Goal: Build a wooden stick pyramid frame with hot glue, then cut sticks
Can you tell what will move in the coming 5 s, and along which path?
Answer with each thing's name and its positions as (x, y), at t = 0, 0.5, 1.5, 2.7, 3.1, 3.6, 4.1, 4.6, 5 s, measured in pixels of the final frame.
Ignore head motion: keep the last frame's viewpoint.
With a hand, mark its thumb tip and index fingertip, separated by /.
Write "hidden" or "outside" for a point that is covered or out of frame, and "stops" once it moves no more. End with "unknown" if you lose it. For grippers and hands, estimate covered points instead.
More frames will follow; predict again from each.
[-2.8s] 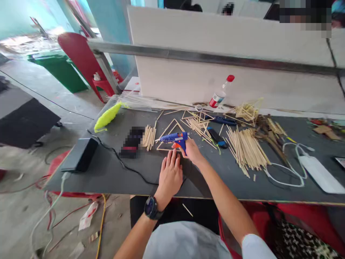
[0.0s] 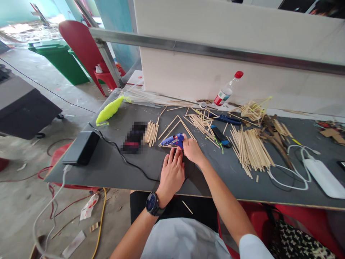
blue hot glue gun: (176, 140) (175, 141) (175, 141) (195, 127) (178, 130) (135, 121) (113, 96) (146, 101) (162, 113)
wooden stick triangle: (177, 137) (177, 137) (177, 137) (177, 137) (177, 137) (177, 137) (180, 141) (182, 151) (184, 152)
left hand: (182, 163)/(183, 152) (182, 163)/(183, 152) (182, 163)/(183, 152) (189, 172)/(198, 167) (175, 152)/(177, 146) (138, 133)/(138, 142) (103, 100)/(118, 116) (140, 102)/(150, 111) (159, 110)/(163, 121)
right hand: (182, 133)/(181, 151) (181, 133)/(180, 150) (182, 134)/(180, 148) (203, 129)/(196, 134) (178, 146)/(180, 140) (176, 152)/(170, 151) (185, 151)/(183, 153) (188, 162)/(186, 165) (197, 140)/(196, 143)

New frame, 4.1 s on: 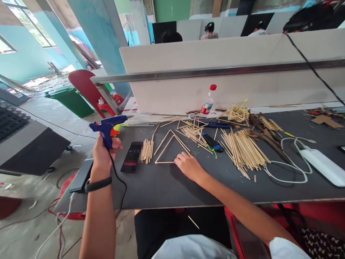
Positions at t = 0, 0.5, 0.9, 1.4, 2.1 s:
blue hot glue gun: (108, 127) (136, 125) (152, 131) (158, 138) (159, 138)
wooden stick triangle: (174, 153) (176, 163) stops
left hand: (100, 132)/(113, 142) (131, 127)/(140, 132) (148, 129)/(153, 138) (154, 135)/(155, 146) (155, 134)/(157, 145)
right hand: (179, 162)/(177, 164) (182, 173)/(182, 176) (187, 150)/(187, 153) (183, 151)/(183, 150) (182, 152)/(185, 152)

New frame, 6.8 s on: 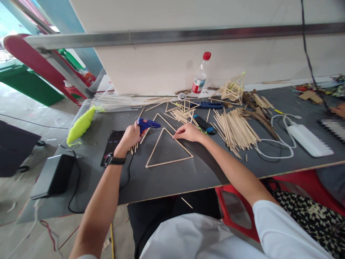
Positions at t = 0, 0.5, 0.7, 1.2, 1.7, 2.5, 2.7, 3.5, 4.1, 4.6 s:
blue hot glue gun: (146, 125) (146, 125) (146, 125) (146, 126) (139, 121) hidden hidden (147, 125) (104, 109) (107, 113)

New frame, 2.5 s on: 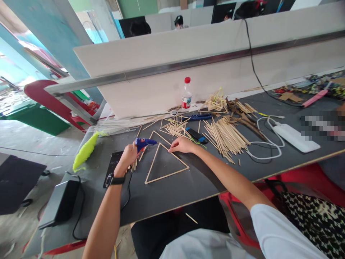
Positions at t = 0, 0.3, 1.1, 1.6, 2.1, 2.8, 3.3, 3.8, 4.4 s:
blue hot glue gun: hidden hidden (143, 143) (106, 135) (108, 138) (111, 140) (110, 144) stops
V-shaped wooden stick pair: (155, 142) (155, 142) (155, 142) (155, 142) (155, 142) (155, 142) (155, 142) (157, 142) (158, 155)
right hand: (168, 151)/(170, 151) (168, 152)/(170, 151) (168, 151)/(170, 151) (168, 151)/(171, 151) (168, 151)/(170, 151) (168, 150)/(171, 151) (167, 141)/(169, 140) (167, 141)/(170, 142) (171, 156)/(174, 156)

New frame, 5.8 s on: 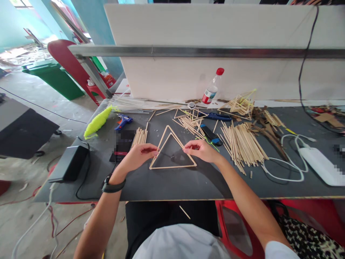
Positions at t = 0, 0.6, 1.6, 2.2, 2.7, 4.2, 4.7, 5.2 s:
right hand: (184, 151)/(183, 151) (184, 151)/(183, 152) (185, 154)/(185, 153) (187, 155)/(186, 154) (188, 157)/(187, 154) (188, 157)/(186, 154) (188, 154)/(189, 152) (166, 171)/(161, 169)

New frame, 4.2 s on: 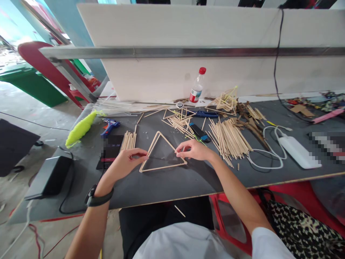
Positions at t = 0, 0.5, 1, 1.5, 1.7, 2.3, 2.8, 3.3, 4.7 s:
left hand: (149, 157)/(148, 157) (150, 156)/(149, 156) (148, 156)/(149, 156) (149, 157)/(149, 156) (149, 157)/(149, 157) (147, 156)/(148, 156) (146, 156)/(147, 156) (146, 156)/(148, 156) (148, 146)/(150, 151)
right hand: (177, 156)/(175, 153) (177, 154)/(178, 152) (156, 172)/(152, 171) (157, 170)/(152, 170) (157, 170)/(152, 170) (155, 167)/(150, 163) (146, 169)/(144, 162) (146, 169)/(143, 163) (170, 152)/(169, 145)

